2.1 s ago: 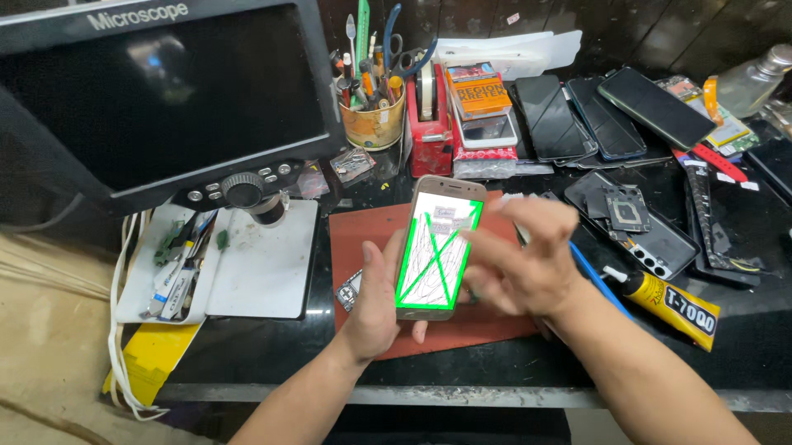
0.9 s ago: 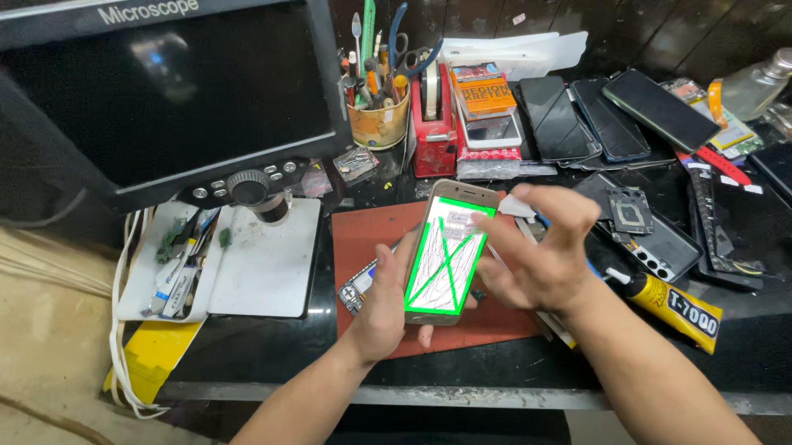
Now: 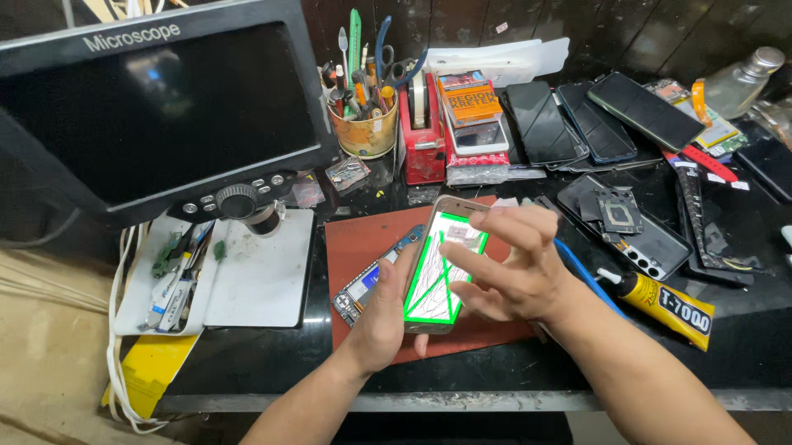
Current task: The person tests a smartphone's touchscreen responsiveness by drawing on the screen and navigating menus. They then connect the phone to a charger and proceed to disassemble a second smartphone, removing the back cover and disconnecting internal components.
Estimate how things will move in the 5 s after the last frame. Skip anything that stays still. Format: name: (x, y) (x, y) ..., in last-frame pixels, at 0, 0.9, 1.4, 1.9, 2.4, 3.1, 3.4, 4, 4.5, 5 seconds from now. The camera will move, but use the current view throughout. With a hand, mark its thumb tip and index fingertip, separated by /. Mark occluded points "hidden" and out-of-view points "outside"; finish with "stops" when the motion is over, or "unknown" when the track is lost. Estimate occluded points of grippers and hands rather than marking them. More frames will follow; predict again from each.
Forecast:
gold smartphone: (443, 265) (450, 266) (443, 262) (425, 249) (415, 243) (400, 241) (401, 242) (439, 262) (445, 269) (450, 270)
left hand: (390, 264)/(456, 246) (394, 267)/(457, 249) (381, 264)/(453, 243) (360, 255)/(430, 235) (348, 254)/(423, 225) (326, 247)/(411, 217) (328, 239)/(413, 221) (374, 260)/(452, 245) (390, 270)/(459, 254) (397, 267)/(463, 251)
right hand: (454, 290)/(445, 251) (462, 269)/(450, 227) (473, 266)/(468, 232) (439, 319)/(421, 280) (437, 316)/(416, 284) (442, 327)/(423, 301) (450, 328)/(430, 300) (459, 305)/(437, 269) (464, 288)/(449, 250) (464, 275)/(450, 233)

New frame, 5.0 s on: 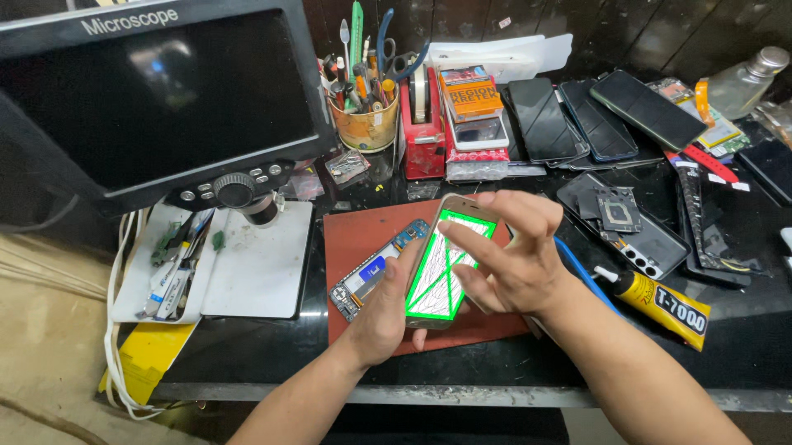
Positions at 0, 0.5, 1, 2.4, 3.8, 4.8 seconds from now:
gold smartphone: (447, 261) (440, 254) (375, 226) (373, 225) (375, 228) (385, 232)
left hand: (393, 257)/(461, 243) (373, 247)/(450, 237) (298, 234)/(382, 207) (299, 234)/(381, 207) (300, 231)/(378, 211) (313, 239)/(386, 207)
right hand: (461, 267)/(447, 225) (481, 278)/(468, 232) (436, 304)/(425, 285) (424, 305)/(412, 296) (426, 306)/(412, 295) (427, 306)/(420, 280)

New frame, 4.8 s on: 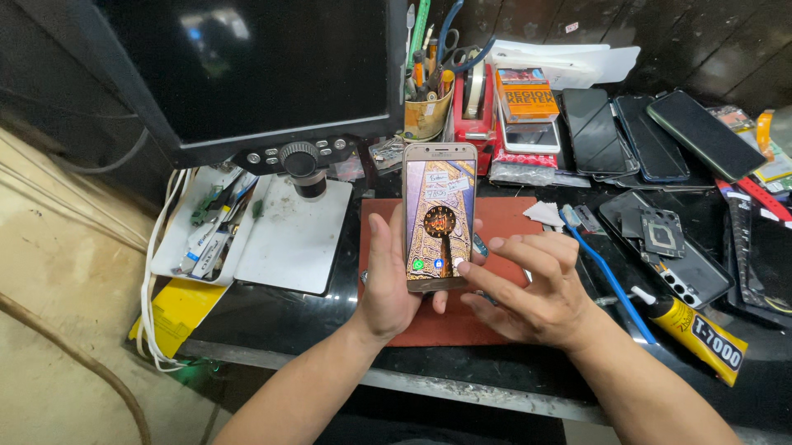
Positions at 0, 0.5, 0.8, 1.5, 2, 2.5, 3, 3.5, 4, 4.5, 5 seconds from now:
gold smartphone: (439, 218) (439, 218) (439, 219) (444, 224) (434, 218) (451, 229) (456, 232) (457, 231) (458, 233) (457, 234) (469, 239)
left hand: (370, 214)/(441, 193) (372, 214)/(443, 197) (370, 215)/(445, 201) (386, 218)/(446, 201) (375, 213)/(434, 204) (414, 229)/(455, 204) (423, 233)/(460, 209) (422, 233)/(460, 198) (420, 236)/(463, 203) (421, 235)/(465, 209) (434, 239)/(473, 218)
right hand: (467, 296)/(465, 270) (469, 295)/(466, 273) (467, 300)/(463, 286) (480, 293)/(496, 220) (484, 310)/(485, 259) (488, 295)/(497, 206) (475, 289)/(496, 209) (469, 293)/(498, 206) (468, 292)/(499, 207) (468, 291)/(499, 206) (456, 291)/(491, 217)

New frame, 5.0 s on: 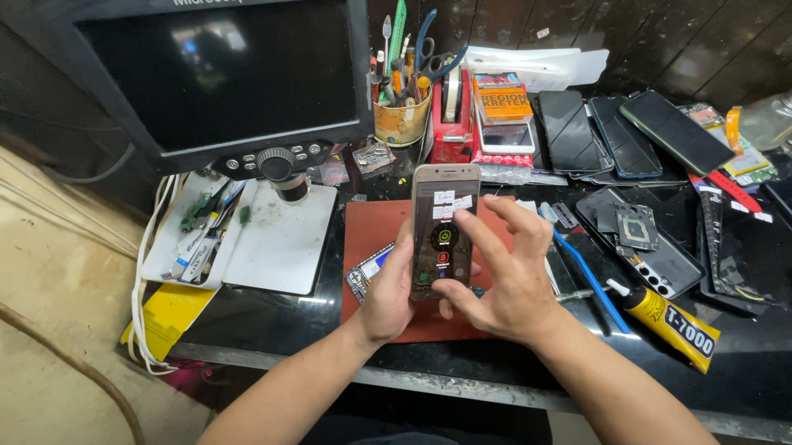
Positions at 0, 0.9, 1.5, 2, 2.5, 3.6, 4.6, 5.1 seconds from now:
gold smartphone: (443, 232) (416, 218) (412, 221) (359, 262) (299, 310) (317, 305) stops
thin white charging cable with glowing plug: hidden hidden hidden hidden (187, 341) (179, 365) (128, 364) (124, 358)
thick white cable: (134, 299) (134, 299) (134, 299) (134, 299) (134, 299) (157, 335) (153, 318) (154, 310)
left hand: (409, 233)/(447, 213) (381, 224)/(417, 203) (377, 222)/(409, 206) (345, 288)/(348, 264) (223, 428)/(225, 429) (242, 415)/(239, 396) (162, 383)/(166, 370) (164, 376)/(170, 372)
right hand: (432, 282)/(462, 210) (448, 276)/(469, 217) (445, 276)/(466, 202) (369, 246)/(344, 249) (296, 308)/(287, 282) (314, 316)/(307, 278) stops

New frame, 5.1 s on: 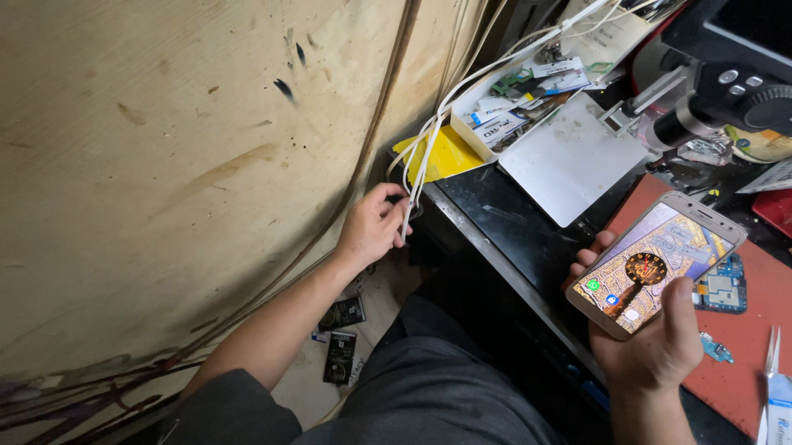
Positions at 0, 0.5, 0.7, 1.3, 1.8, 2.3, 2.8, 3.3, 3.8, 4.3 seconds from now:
gold smartphone: (655, 265) (657, 264) (658, 265) (658, 265) (660, 266) (663, 266) (664, 264) (672, 268) (685, 268) outside
thin white charging cable with glowing plug: (398, 167) (401, 173) (402, 169) (399, 166) (399, 161) (399, 170) (395, 175) (388, 174) (399, 205) (511, 203)
thick white cable: (428, 143) (418, 138) (419, 137) (415, 134) (415, 130) (409, 130) (410, 120) stops
left hand: (411, 202)/(411, 202) (381, 184)/(382, 189) (389, 190)/(384, 196) (389, 189)/(387, 186) (405, 193)/(399, 183) (380, 178)/(383, 174) (407, 220)/(398, 229) (377, 230)/(398, 224) (418, 299)/(414, 297) (639, 295)/(658, 289)
right hand: (683, 283)/(633, 227) (684, 283)/(634, 227) (685, 286)/(637, 227) (684, 284)/(637, 227) (685, 286)/(638, 229) (690, 285)/(643, 227) (690, 283)/(643, 228) (695, 289)/(650, 232) (717, 286)/(659, 232) outside/(775, 232)

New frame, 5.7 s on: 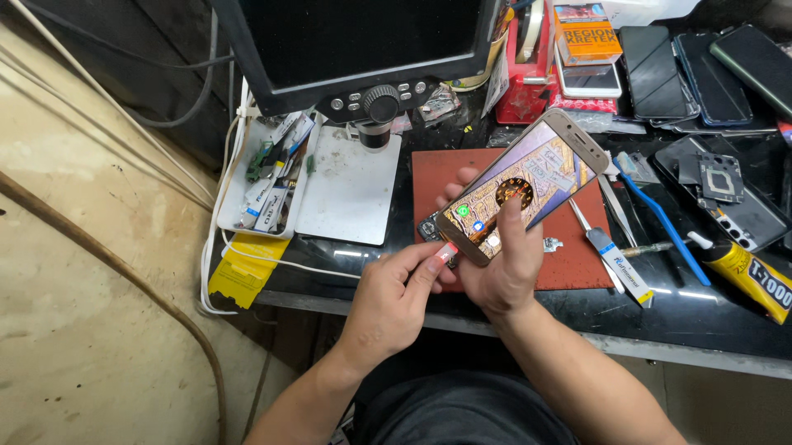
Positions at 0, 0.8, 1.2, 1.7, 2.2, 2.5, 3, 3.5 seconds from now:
gold smartphone: (522, 188) (527, 192) (512, 197) (511, 197) (511, 199) (510, 200) (508, 207) (498, 207)
left hand: (441, 258)/(455, 249) (450, 261)/(464, 255) (451, 278)/(442, 251) (451, 275)/(445, 251) (451, 271)/(445, 251) (451, 271)/(445, 255) (453, 273)/(444, 259) (465, 280)/(464, 218)
right hand: (514, 202)/(495, 174) (508, 212)/(484, 190) (531, 210)/(455, 187) (535, 208)/(459, 186) (528, 212)/(463, 186) (523, 218)/(466, 190) (511, 234)/(467, 197) (529, 233)/(457, 194)

